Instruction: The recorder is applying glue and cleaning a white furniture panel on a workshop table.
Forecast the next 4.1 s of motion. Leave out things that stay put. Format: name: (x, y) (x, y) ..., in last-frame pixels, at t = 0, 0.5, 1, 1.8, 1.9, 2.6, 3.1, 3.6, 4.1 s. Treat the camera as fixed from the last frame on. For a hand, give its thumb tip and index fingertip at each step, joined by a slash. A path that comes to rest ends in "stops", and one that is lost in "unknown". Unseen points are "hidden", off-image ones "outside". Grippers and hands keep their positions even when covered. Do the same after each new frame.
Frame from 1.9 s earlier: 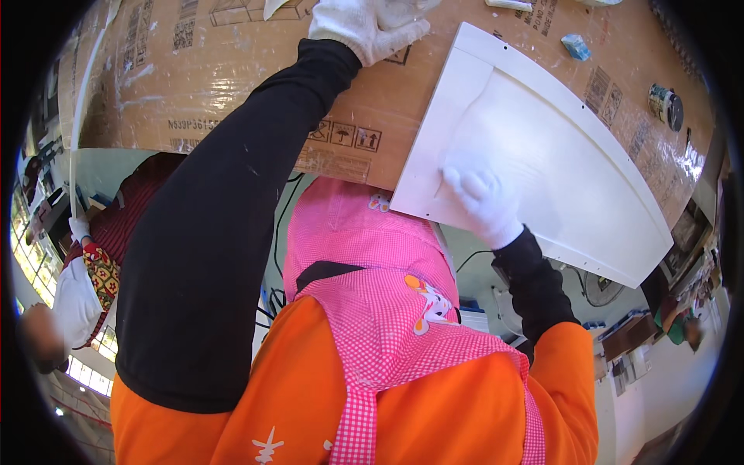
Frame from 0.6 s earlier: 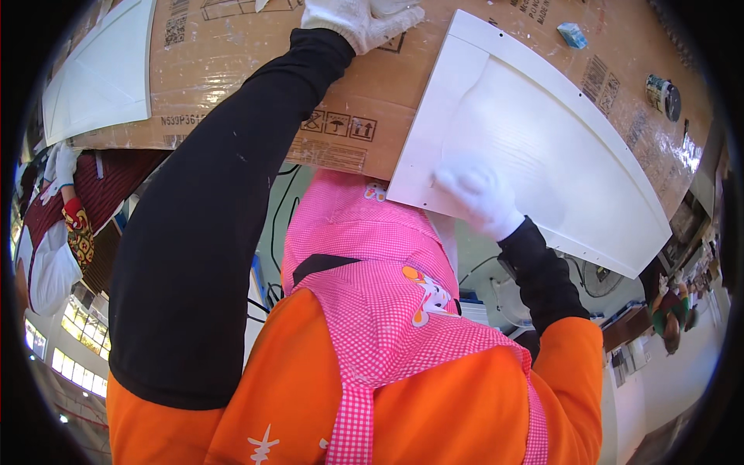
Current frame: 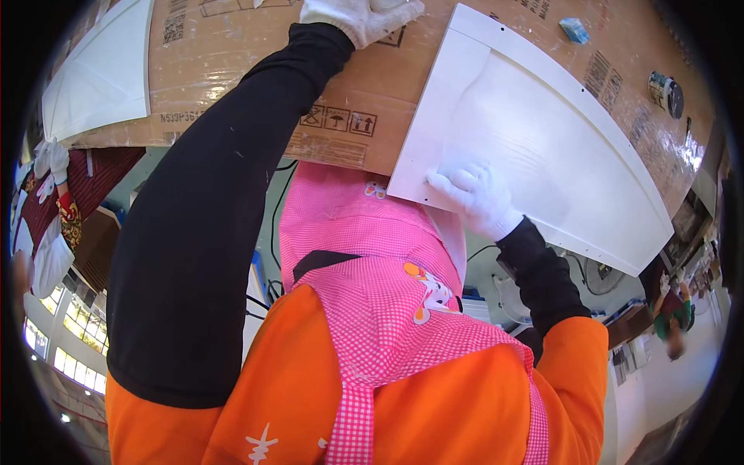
clear plastic bottle: (389, 3) outside outside outside outside outside hidden hidden hidden
right hand: (453, 191)/(432, 174) (440, 181)/(421, 162) (456, 147)/(423, 129) (446, 157)/(425, 147) (447, 164)/(422, 152) (445, 124)/(414, 108) (427, 198)/(435, 178) (415, 197)/(432, 181) (411, 200)/(428, 182)

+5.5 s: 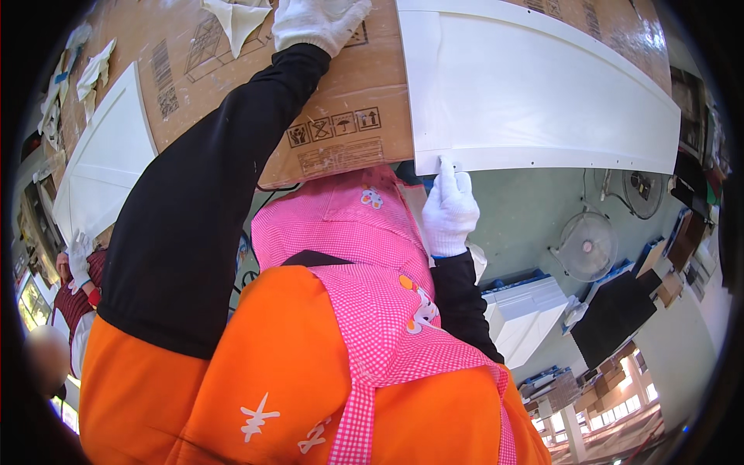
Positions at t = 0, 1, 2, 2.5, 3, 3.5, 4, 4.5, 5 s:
clear plastic bottle: hidden (339, 3) (338, 2) outside outside (273, 55) (435, 48) (522, 103) (575, 146)
flat metal scraper blade: hidden hidden (484, 149) (512, 150) (549, 146) (633, 154) (612, 142) (601, 92) (627, 20)
long white furniture panel: (550, 93) (550, 93) (550, 93) (550, 93) (550, 93) (550, 93) (550, 93) (550, 93) (591, 98)
left hand: (361, 6)/outside (361, 5)/outside (363, 8)/outside (347, 10)/outside (329, 3)/outside (301, 39)/(278, 36) (493, 71)/(465, 46) (552, 116)/(532, 81) (588, 138)/(568, 109)
right hand: (439, 181)/(447, 156) (432, 180)/(431, 150) (477, 162)/(488, 141) (507, 161)/(516, 141) (545, 162)/(551, 141) (629, 158)/(632, 153) (608, 153)/(610, 144) (612, 89)/(601, 84) (674, 109)/(674, 110)

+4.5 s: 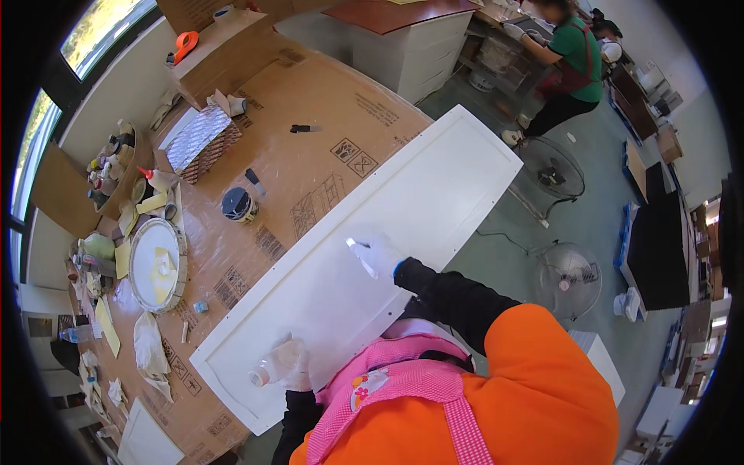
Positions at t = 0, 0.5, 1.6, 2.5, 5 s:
clear plastic bottle: (273, 365) (314, 362) (318, 358) (249, 313) hidden
flat metal scraper blade: (358, 251) (297, 178) stops
white wiping cloth: (150, 351) (150, 351) (150, 351) (150, 351) (524, 194)
long white furniture panel: (366, 258) (372, 256) (363, 248) (386, 212) (386, 212)
left hand: (305, 347)/(282, 334) (336, 335)/(309, 332) (341, 336)/(313, 337) (264, 306)/(242, 295) (315, 194)/(299, 180)
right hand: (351, 246)/(348, 249) (455, 116)/(460, 113) (422, 135)/(423, 131) (260, 300)/(236, 274) (543, 177)/(542, 172)

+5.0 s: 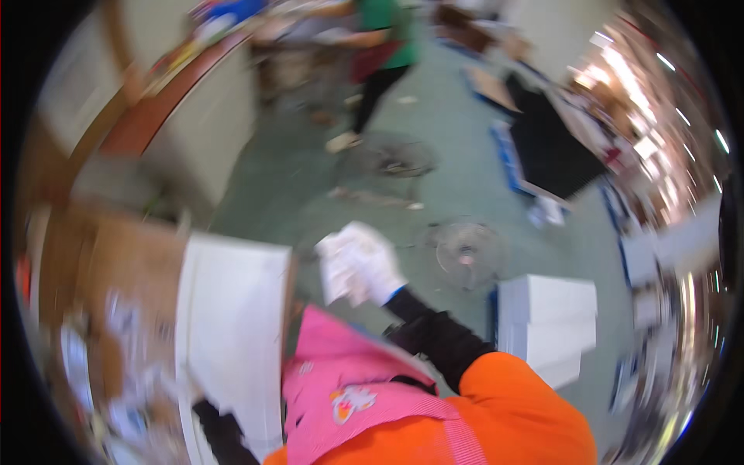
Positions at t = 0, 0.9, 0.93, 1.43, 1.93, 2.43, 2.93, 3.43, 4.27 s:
white wiping cloth: (342, 267) (233, 252) (230, 250) (185, 232) (325, 236) (214, 220) (207, 296) (241, 282) (197, 256)
left hand: (180, 354)/(162, 351) (176, 334)/(184, 343) (176, 334)/(183, 343) (175, 330)/(182, 341) (174, 331)/(181, 340) (176, 328)/(183, 337) (176, 331)/(182, 339) (174, 329)/(181, 337) (173, 323)/(181, 332)
right hand: (349, 244)/(347, 234) (245, 260)/(219, 241) (238, 259)/(213, 239) (190, 234)/(185, 217) (358, 233)/(348, 233) (214, 240)/(212, 231) (190, 321)/(180, 316) (252, 277)/(247, 273) (202, 252)/(199, 253)

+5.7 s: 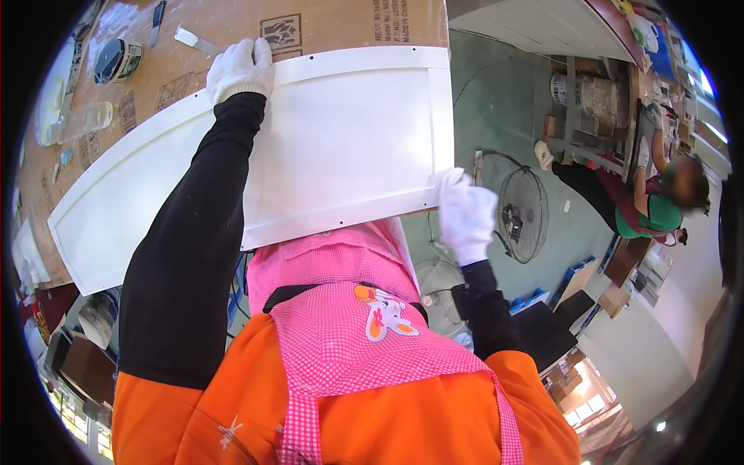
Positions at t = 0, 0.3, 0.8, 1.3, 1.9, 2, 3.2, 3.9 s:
white wiping cloth: (452, 186) (445, 130) (448, 153) (444, 148) (438, 151) (441, 160) (446, 93) (450, 140)
right hand: (443, 196)/(459, 185) (442, 118)/(458, 114) (444, 145)/(455, 131) (440, 132)/(455, 116) (437, 139)/(451, 130) (437, 159)/(450, 149) (449, 66)/(456, 69) (452, 104)/(450, 106)

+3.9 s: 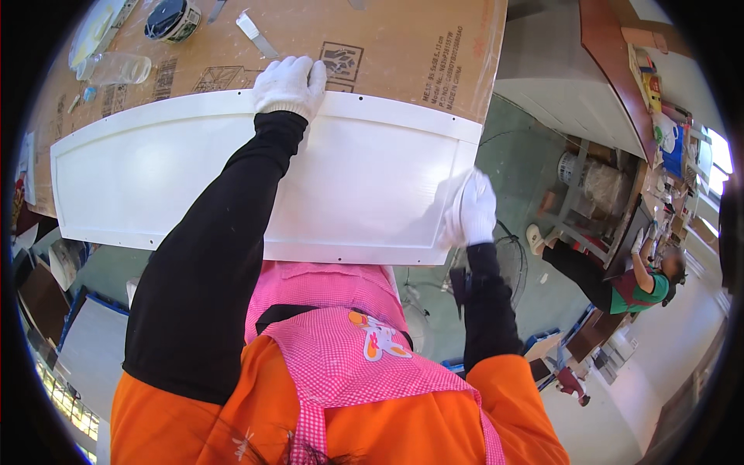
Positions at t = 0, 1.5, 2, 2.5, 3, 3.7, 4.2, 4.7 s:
white wiping cloth: (459, 207) (471, 201) (454, 218) (468, 156) (408, 267) (423, 235) (424, 229) (420, 220)
left hand: (320, 63)/(307, 73) (324, 63)/(311, 72) (324, 64)/(311, 72) (325, 63)/(310, 71) (260, 65)/(260, 49) (312, 27)/(301, 30) unknown
right hand: (472, 175)/(469, 175) (480, 157)/(474, 158) (464, 193)/(472, 192) (479, 142)/(491, 148) (393, 271)/(404, 267) (397, 213)/(409, 214) (401, 219)/(414, 207) (392, 209)/(411, 197)

